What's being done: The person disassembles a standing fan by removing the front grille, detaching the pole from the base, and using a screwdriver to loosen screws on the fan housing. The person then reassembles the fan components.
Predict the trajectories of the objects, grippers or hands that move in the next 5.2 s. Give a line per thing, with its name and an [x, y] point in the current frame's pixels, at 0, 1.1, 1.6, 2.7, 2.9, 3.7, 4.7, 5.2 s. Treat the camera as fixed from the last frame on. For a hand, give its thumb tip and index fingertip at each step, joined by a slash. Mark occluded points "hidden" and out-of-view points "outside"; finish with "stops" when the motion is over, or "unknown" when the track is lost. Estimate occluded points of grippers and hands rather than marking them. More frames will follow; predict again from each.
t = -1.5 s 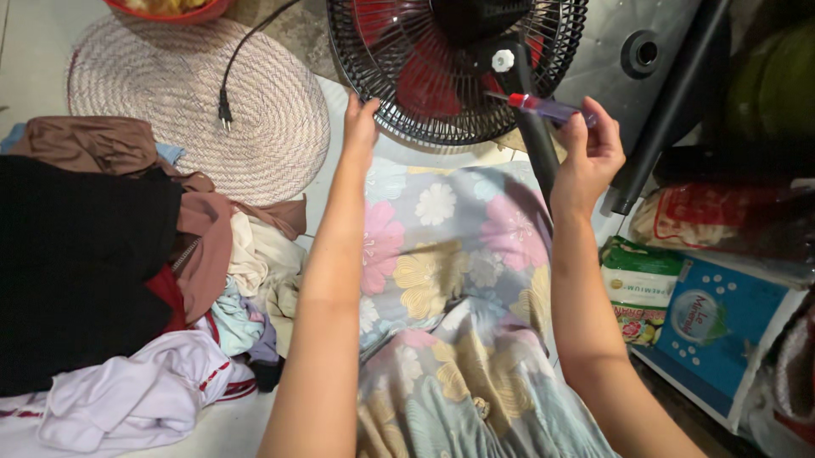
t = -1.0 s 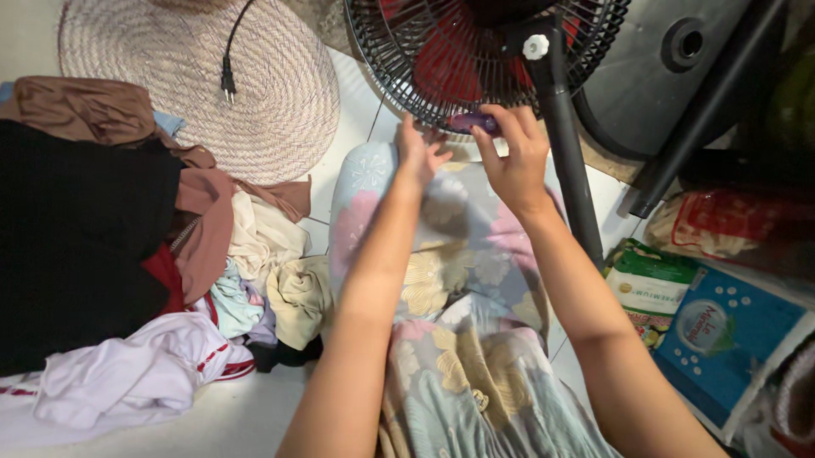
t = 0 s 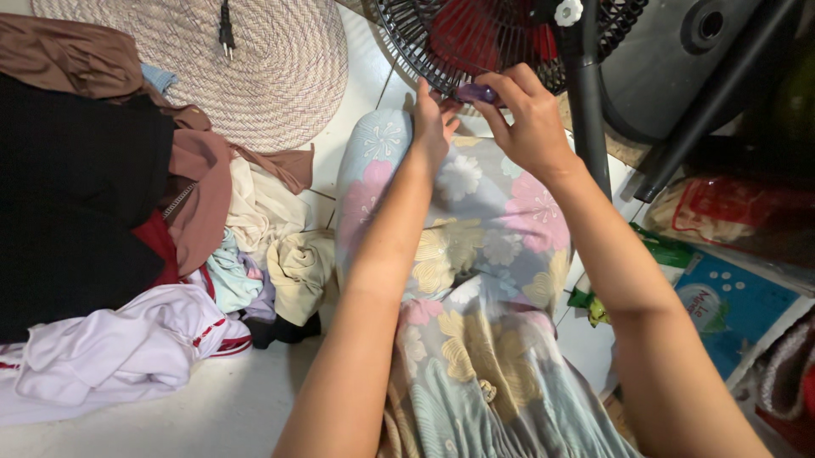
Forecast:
right hand: [478, 102]/[481, 80] [468, 90]/[493, 85] [468, 87]/[488, 88] [471, 88]/[483, 88] [482, 85]/[489, 80] [480, 73]/[487, 68] [483, 70]/[490, 65] [485, 81]/[490, 82]

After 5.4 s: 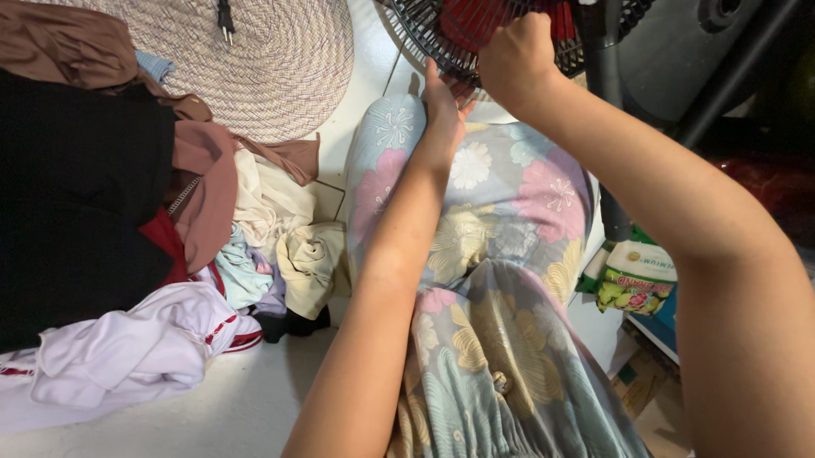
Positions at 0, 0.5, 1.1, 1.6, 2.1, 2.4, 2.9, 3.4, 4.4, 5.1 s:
black fan with red blades and attached pole: [518, 8] [517, 11] [515, 7] [515, 8] [517, 8] [518, 2] outside outside outside outside
right hand: [498, 66]/[505, 70] [499, 62]/[506, 62] [491, 64]/[497, 64] [486, 65]/[492, 67] [500, 76]/[504, 76] [494, 57]/[505, 61] [507, 49]/[529, 35] [524, 51]/[536, 39] [528, 43]/[538, 33] [531, 50]/[550, 40]

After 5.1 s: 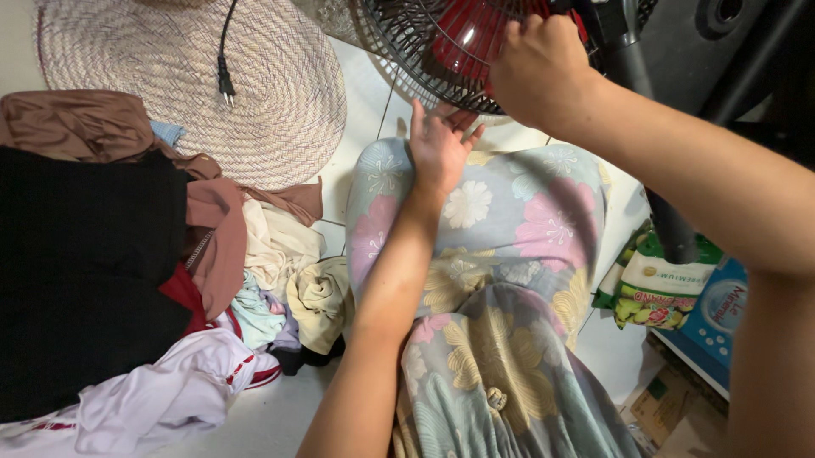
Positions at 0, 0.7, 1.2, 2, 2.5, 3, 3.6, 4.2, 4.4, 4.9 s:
black fan with red blades and attached pole: [499, 13] [490, 22] [498, 26] [506, 18] [492, 24] [472, 10] [459, 18] [415, 29] [400, 26] [394, 10]
purple and red screwdriver: hidden [531, 43] [585, 80] [595, 96] [688, 89] [693, 115] [702, 91] [671, 81] [670, 76] [643, 32]
left hand: [414, 104]/[454, 100] [414, 107]/[447, 104] [426, 109]/[435, 106] [340, 15]/[345, 9] [463, 17]/outside [544, 134]/[550, 130] [481, 151]/[469, 149] [380, 136]/[365, 137] [365, 116]/[350, 124] [529, 88]/[535, 49]
right hand: [508, 84]/[524, 74] [548, 72]/[579, 40] [567, 114]/[603, 87] [573, 130]/[609, 106] [684, 130]/[697, 112] [693, 130]/[714, 119] [707, 92]/[730, 89] [679, 76]/[697, 71] [679, 68]/[695, 65] [639, 25]/[671, 15]

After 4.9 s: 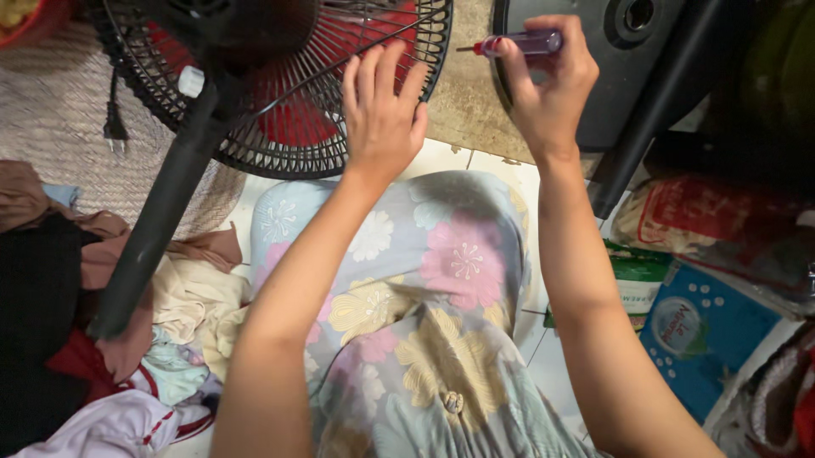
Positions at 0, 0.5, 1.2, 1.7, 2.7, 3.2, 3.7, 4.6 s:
black fan with red blades and attached pole: [267, 45] [259, 28] [253, 30] [229, 39] [258, 35] [256, 35] outside [255, 36]
purple and red screwdriver: [509, 45] [541, 20] outside outside outside outside outside outside
left hand: [422, 104]/[417, 68] [418, 94]/[395, 44] [235, 15]/outside [238, 34]/[240, 29] outside outside outside [344, 143]/[323, 143]
right hand: [504, 38]/[530, 27] [541, 5]/[566, 2] outside outside outside outside outside outside

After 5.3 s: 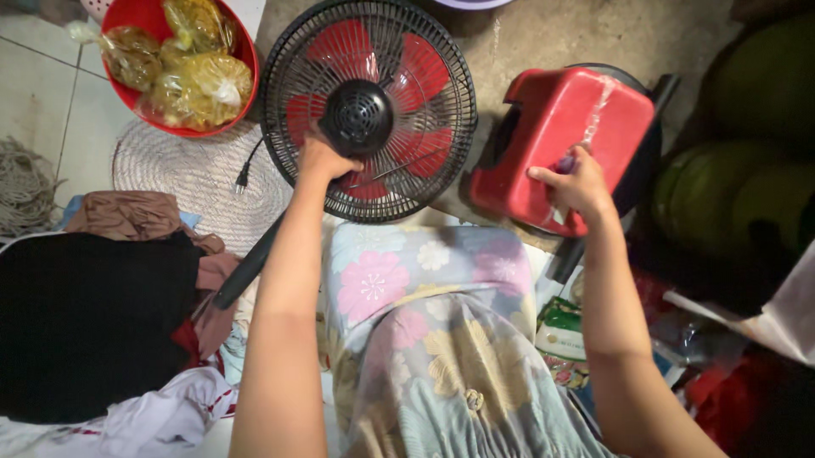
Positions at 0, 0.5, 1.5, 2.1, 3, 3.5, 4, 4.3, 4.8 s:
black fan with red blades and attached pole: [365, 112] [374, 113] [356, 121] [320, 128] [414, 163] [434, 168] [445, 154] [454, 135] [440, 131]
purple and red screwdriver: [564, 165] [561, 182] [534, 192] [561, 209] [607, 237] [611, 229] [670, 198] [693, 166] [666, 122]
small red plastic stool: [567, 146] [559, 166] [546, 180] [454, 176] hidden hidden hidden hidden hidden
left hand: [361, 169]/[313, 114] [365, 160]/[352, 124] [336, 182]/[331, 159] [269, 182]/[273, 143] [374, 211]/[373, 167] [383, 219]/[377, 165] [350, 201]/[341, 118] [537, 275]/[542, 262] [563, 171]/[556, 124]
right hand: [534, 171]/[562, 167] [529, 185]/[559, 186] [505, 197]/[532, 191] [407, 156]/[417, 157] [606, 191]/[603, 192] [609, 181]/[609, 183] [708, 163]/[717, 169] [716, 166]/[745, 154] [749, 125]/[733, 151]

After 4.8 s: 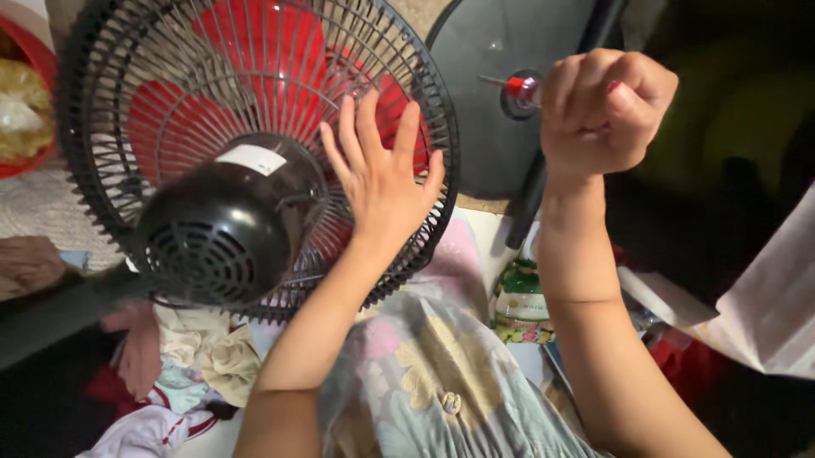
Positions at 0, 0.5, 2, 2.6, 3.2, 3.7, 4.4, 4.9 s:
black fan with red blades and attached pole: [255, 153] [259, 146] [274, 162] [274, 162] [272, 163] [269, 161] [276, 166] [281, 163]
purple and red screwdriver: [531, 89] [441, 29] [434, 33] [437, 38] [414, 27] [428, 22] outside outside
left hand: [438, 154]/[411, 101] [437, 151]/[410, 118] [447, 145]/[417, 110] [445, 148]/[417, 116] [445, 147]/[418, 114] [447, 150]/[419, 116] stops
right hand: [623, 90]/[613, 116] outside/[514, 44] [461, 49]/[467, 32] [453, 44]/[476, 31] [435, 45]/[440, 17] [433, 34]/[463, 6] outside [415, 5]/outside

